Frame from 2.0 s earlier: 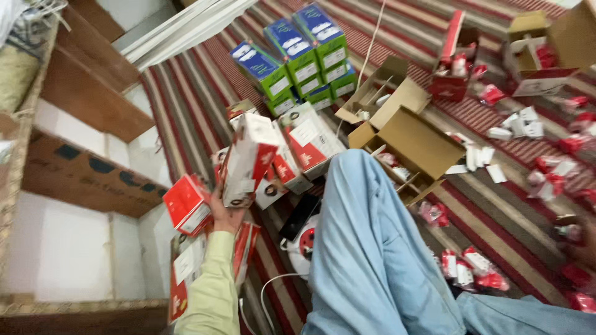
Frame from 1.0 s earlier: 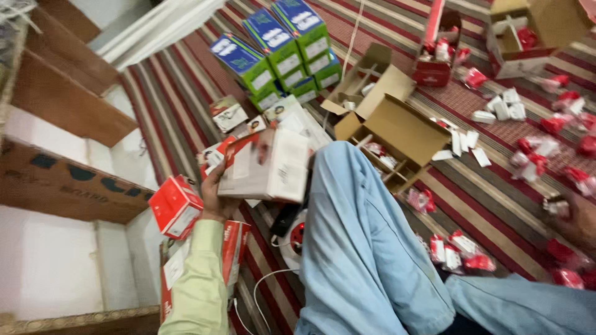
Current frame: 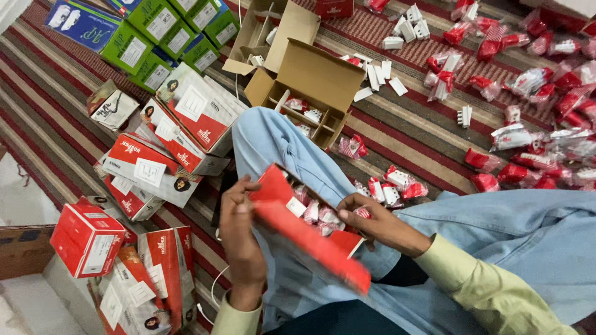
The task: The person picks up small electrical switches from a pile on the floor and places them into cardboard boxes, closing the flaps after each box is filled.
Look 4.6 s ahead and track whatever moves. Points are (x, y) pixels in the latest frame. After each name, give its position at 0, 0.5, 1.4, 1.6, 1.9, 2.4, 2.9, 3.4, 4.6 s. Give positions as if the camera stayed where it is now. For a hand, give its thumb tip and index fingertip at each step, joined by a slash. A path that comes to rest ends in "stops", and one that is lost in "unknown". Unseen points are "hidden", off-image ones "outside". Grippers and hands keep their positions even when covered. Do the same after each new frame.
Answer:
red and white Hosper switch box: (312, 228) (297, 230) stops
switch in red plastic wrapper: (361, 213) (351, 205) (325, 215) (309, 203) (299, 219) (293, 198) (294, 201) (290, 204) (290, 204)
switch in red plastic wrapper: hidden (300, 247) (300, 247) (300, 247) (300, 247) (300, 247) (300, 247) (300, 247) (309, 256)
left hand: (250, 204)/(253, 195) (262, 253)/(257, 226) (271, 222)/(297, 194) (273, 224)/(297, 192) (269, 223)/(289, 196) (270, 224)/(288, 197) (271, 216)/(287, 181) (283, 224)/(292, 192) (273, 230)/(292, 216)
right hand: (341, 216)/(338, 214) (337, 218)/(336, 179) (318, 209)/(321, 197) (317, 214)/(315, 191) (309, 224)/(302, 203) (303, 206)/(306, 189) (310, 204)/(307, 191) (319, 200)/(319, 193) (328, 249)/(325, 251)

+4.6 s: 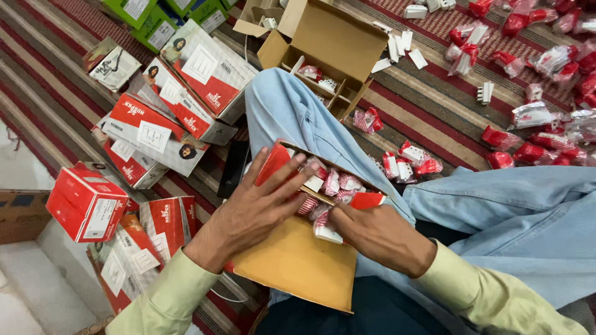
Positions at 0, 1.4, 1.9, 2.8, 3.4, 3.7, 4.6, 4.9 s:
switch in red plastic wrapper: (327, 226) (299, 204) (308, 214) (309, 210) hidden hidden hidden hidden
left hand: (290, 199)/(310, 185) (289, 201)/(304, 143) (296, 200)/(305, 144) (278, 178)/(275, 142) (291, 165)/(295, 155) (302, 173)/(299, 162) (371, 197)/(348, 184) (357, 187)/(353, 172)
right hand: (344, 221)/(341, 222) (309, 224)/(307, 199) (324, 210)/(323, 207) (318, 291)/(296, 258) (365, 179)/(364, 172) (357, 186)/(365, 180) (375, 190)/(383, 184) (374, 188)/(373, 177)

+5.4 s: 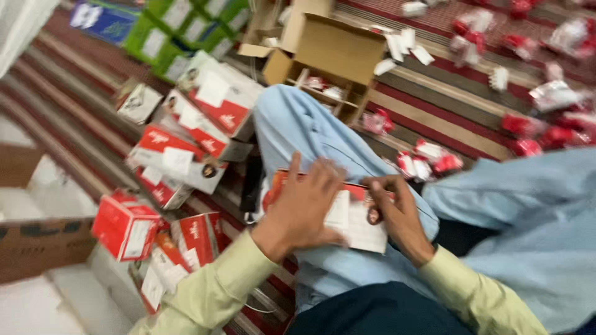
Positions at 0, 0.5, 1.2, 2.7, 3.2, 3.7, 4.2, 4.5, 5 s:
red and white Hosper switch box: (328, 212) (238, 119) (287, 38) outside outside outside hidden hidden hidden
open brown box with dividers: (326, 78) (326, 78) (326, 78) (303, 67) (298, 62) (305, 67) stops
small bunch of wrapped switches: (425, 161) (425, 161) (425, 161) (425, 161) (425, 161) (425, 161) (425, 161) (434, 165) (442, 172)
heap of red wrapped switches: (559, 93) (559, 93) (559, 93) (559, 93) (559, 93) (559, 93) (559, 93) outside outside
left hand: (344, 234)/(334, 180) (279, 191)/(250, 128) (232, 89)/(192, 63) (352, 108)/(338, 69) (327, 83)/(327, 74) (337, 85)/(335, 82) (400, 117)/(397, 111) (419, 160)/(427, 142) (416, 184)/(439, 176)
right hand: (369, 184)/(366, 186) (426, 137)/(423, 138) (513, 109)/(513, 111) (498, 115)/(496, 109) (466, 106)/(470, 84) (393, 107)/(388, 98) (469, 155)/(476, 146) (517, 129)/(509, 104) (529, 170)/(534, 168)

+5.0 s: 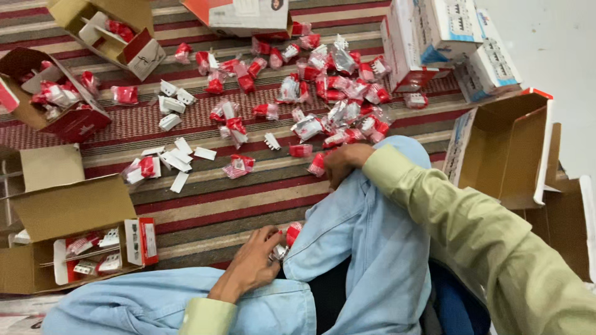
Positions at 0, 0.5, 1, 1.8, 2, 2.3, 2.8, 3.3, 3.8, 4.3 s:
open empty Hosper box: (240, 15) (240, 15) (240, 15) (240, 15) (240, 15) (240, 15) (240, 15) (245, 2) outside outside
white socket in red wrapper: (415, 100) (415, 100) (415, 100) (415, 100) (418, 100) (400, 102) (365, 107) stops
heap of red wrapped switches: (340, 100) (330, 99) (319, 96) (318, 98) (318, 98) (318, 98) (316, 100) (322, 100) stops
left hand: (275, 263)/(287, 240) (284, 249)/(282, 231) (284, 243)/(282, 230) (272, 236)/(273, 229) (260, 223)/(259, 210) (259, 193)/(257, 175) (248, 190)/(238, 177) (246, 191)/(232, 180) stops
right hand: (334, 189)/(337, 182) (369, 152)/(379, 143) (342, 118)/(346, 110) (366, 104)/(376, 112) (406, 114)/(423, 97) (366, 119)/(375, 107) (351, 57)/(358, 50) (271, 25)/(285, 25) unknown

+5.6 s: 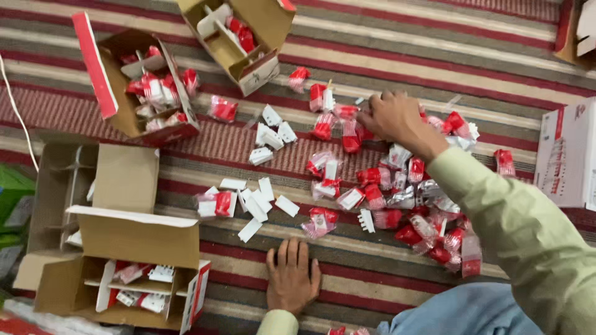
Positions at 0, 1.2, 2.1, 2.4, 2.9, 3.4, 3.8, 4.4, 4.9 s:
switch in red striped wrapper: (319, 221) (319, 221) (319, 221) (319, 221) (319, 221) (319, 221) (319, 221) (345, 178) hidden
switch in red plastic wrapper: (190, 82) (190, 82) (190, 82) (185, 76) (290, 138) (327, 121) stops
bunch of white sockets: (271, 134) (285, 151) hidden hidden hidden hidden hidden hidden hidden
white socket: hidden (262, 165) (262, 165) (262, 165) (262, 165) (262, 165) (317, 149) (338, 155) (338, 155)
heap of red wrapped switches: (419, 181) (425, 154) stops
right hand: (351, 106)/(373, 102) (270, 163)/(271, 143) (224, 124)/(225, 112) (188, 100)/(176, 80) (291, 147)/(289, 129) (295, 151)/(289, 128) (313, 159)/(309, 144) (314, 223)/(312, 203) (307, 178)/(290, 155)

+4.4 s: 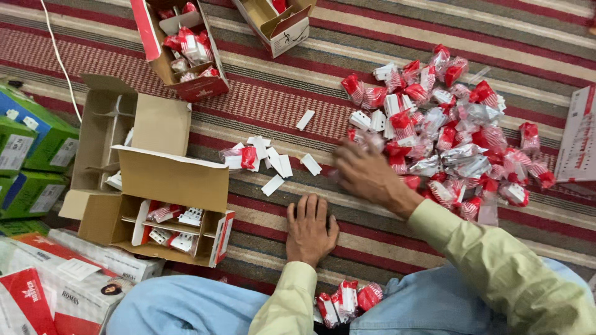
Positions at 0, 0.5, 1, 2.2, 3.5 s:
flat white cover plate: (311, 165) (311, 165) (311, 165) (273, 182) hidden
right hand: (331, 184)/(331, 164) (328, 139)/(314, 114) (322, 150)/(310, 127) (285, 183)/(292, 176) (314, 176)/(312, 150)

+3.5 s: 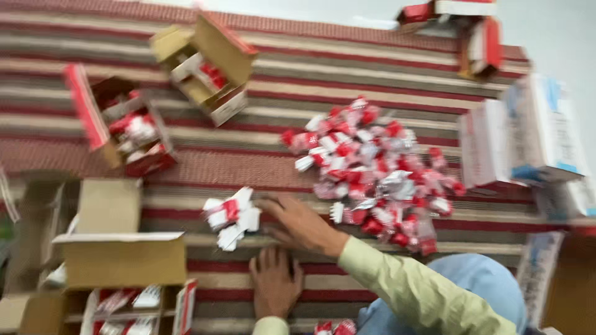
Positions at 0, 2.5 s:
left hand: (301, 264)/(288, 255) (288, 265)/(275, 251)
right hand: (270, 227)/(263, 203) outside

